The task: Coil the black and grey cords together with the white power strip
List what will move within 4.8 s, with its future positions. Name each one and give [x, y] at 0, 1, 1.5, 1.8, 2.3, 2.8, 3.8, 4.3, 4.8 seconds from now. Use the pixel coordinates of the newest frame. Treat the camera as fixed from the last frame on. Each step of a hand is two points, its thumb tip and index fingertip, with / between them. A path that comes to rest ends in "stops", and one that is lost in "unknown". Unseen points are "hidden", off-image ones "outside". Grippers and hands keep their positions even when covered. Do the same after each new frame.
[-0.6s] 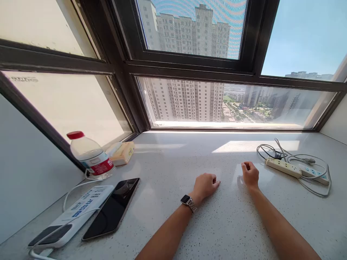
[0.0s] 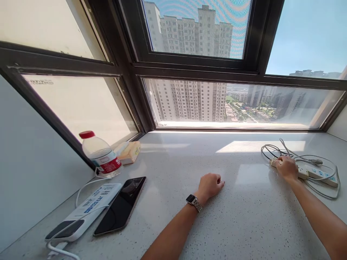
black power cord with plug: [272, 151] [277, 149] [279, 148] [278, 144] [276, 137] [274, 127] [221, 218] [209, 203] [179, 179]
grey power cord with plug: [308, 162] [308, 162] [308, 162] [308, 162] [308, 162] [308, 162] [308, 162] [308, 162] [292, 153]
left hand: [223, 182]/[218, 186] [223, 182]/[218, 187] [224, 182]/[218, 187] [224, 182]/[218, 187] [224, 183]/[219, 187] [223, 183]/[218, 188] [227, 161]/[230, 163] [207, 148]/[212, 156] [214, 151]/[217, 161]
right hand: [277, 159]/[278, 159] [276, 153]/[283, 155] [279, 155]/[287, 154] unknown

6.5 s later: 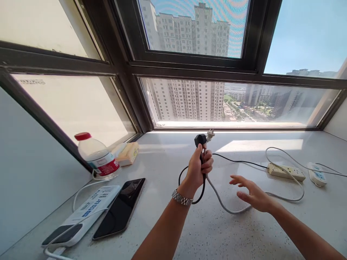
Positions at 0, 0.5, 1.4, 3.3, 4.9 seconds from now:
black power cord with plug: [202, 188] [210, 197] [207, 196] [175, 191] [209, 195]
grey power cord with plug: [236, 212] [240, 222] [234, 234] [192, 188] [209, 177]
cream power strip: [286, 172] [286, 172] [286, 172] [326, 189] [308, 184]
white power strip with blue sockets: [317, 174] [316, 172] [342, 176] stops
left hand: [204, 143]/[205, 150] [217, 149]/[219, 152] [217, 151]/[216, 152] [133, 133]/[120, 147] unknown
right hand: [237, 193]/[230, 177] [223, 152]/[219, 156] [207, 177]/[205, 173] [287, 164]/[291, 168] [238, 161]/[253, 171]

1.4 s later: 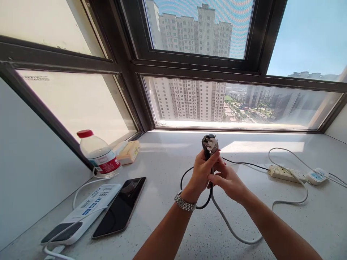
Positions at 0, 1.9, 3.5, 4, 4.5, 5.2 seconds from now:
black power cord with plug: [209, 196] [176, 191] [211, 196] [234, 206] [205, 195] [168, 171]
grey power cord with plug: [239, 237] [200, 194] [213, 185] [227, 205] [185, 220] [166, 168]
cream power strip: [287, 174] [329, 193] [312, 187] [301, 185] [296, 188] hidden
left hand: [219, 151]/[218, 152] [138, 131]/[124, 145] unknown
right hand: [209, 178]/[207, 174] [288, 166]/[291, 171] [240, 162]/[255, 173] [238, 157]/[235, 172] [221, 184]/[220, 183] [231, 172]/[235, 175]

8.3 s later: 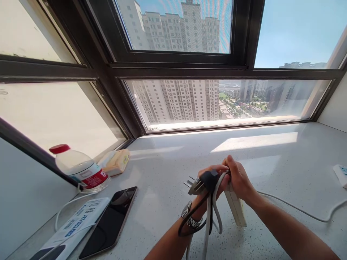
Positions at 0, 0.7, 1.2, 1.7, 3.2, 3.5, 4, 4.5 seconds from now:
black power cord with plug: [206, 199] [167, 219] [201, 188] [213, 199] [205, 161] [202, 159] [210, 153] [205, 160]
grey power cord with plug: [213, 206] [183, 194] [216, 217] [220, 232] [213, 218] [210, 205] [211, 193] [206, 200]
cream power strip: [236, 204] [208, 187] [202, 187] [188, 192] [199, 176] [194, 173] [204, 172] [195, 173]
white power strip with blue sockets: [341, 175] [341, 179] [300, 178] [303, 178] stops
left hand: [228, 176]/[227, 170] [191, 148]/[187, 159] [198, 160]/[197, 162] [202, 159]/[200, 159] [196, 152]/[184, 151] [190, 148]/[178, 151] [202, 155]/[193, 150] [190, 153]/[182, 150]
right hand: [228, 155]/[226, 174] [201, 198]/[204, 167] [202, 201]/[197, 177] [215, 175]/[212, 175] [208, 174]/[214, 176] [208, 174]/[213, 177] [219, 159]/[229, 169] [226, 167]/[217, 161]

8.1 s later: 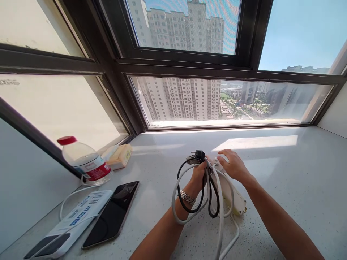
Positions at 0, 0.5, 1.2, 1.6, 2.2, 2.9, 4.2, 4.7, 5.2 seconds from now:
black power cord with plug: [201, 199] [207, 192] [213, 192] [216, 186] [213, 179] [215, 189] [227, 187] [224, 185] [218, 184]
grey power cord with plug: [218, 197] [221, 195] [217, 203] [218, 196] [218, 195] [221, 213] [222, 209] [220, 209] [215, 208]
cream power strip: [235, 199] [232, 194] [228, 186] [229, 183] [229, 188] hidden [230, 192] stops
white power strip with blue sockets: [221, 160] [233, 171] [257, 191] stops
right hand: [217, 157]/[215, 156] [216, 155]/[217, 169] [214, 155]/[217, 162] [217, 153]/[224, 161] [212, 187]/[224, 187] [207, 195]/[216, 186] [218, 175]/[222, 167] [223, 167]/[219, 157] [220, 164]/[217, 162]

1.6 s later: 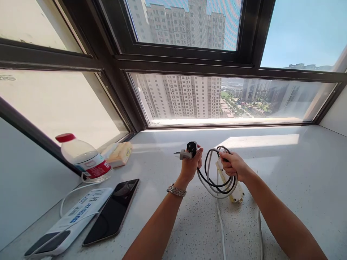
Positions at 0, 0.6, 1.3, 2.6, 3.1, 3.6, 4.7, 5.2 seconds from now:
black power cord with plug: [217, 184] [213, 177] [216, 187] [228, 185] [225, 184] [219, 182] [218, 173] [210, 159]
grey power cord with plug: [219, 195] [219, 193] [221, 212] [222, 208] [220, 207] [215, 206] [218, 190] [214, 172]
cream power strip: [230, 182] [230, 187] hidden [230, 191] [229, 188] [229, 190] [227, 185] [224, 173]
left hand: [204, 148]/[198, 148] [207, 150]/[203, 150] [223, 170]/[222, 170] [229, 178]/[223, 179] [225, 170]/[224, 169] [221, 167]/[212, 176] [208, 156]/[212, 162] [207, 152]/[201, 152]
right hand: [218, 151]/[224, 159] [213, 186]/[224, 185] [208, 194]/[217, 185] [219, 173]/[223, 166] [224, 165]/[220, 155] [220, 162]/[218, 160] [226, 153]/[221, 155] [229, 157]/[227, 153]

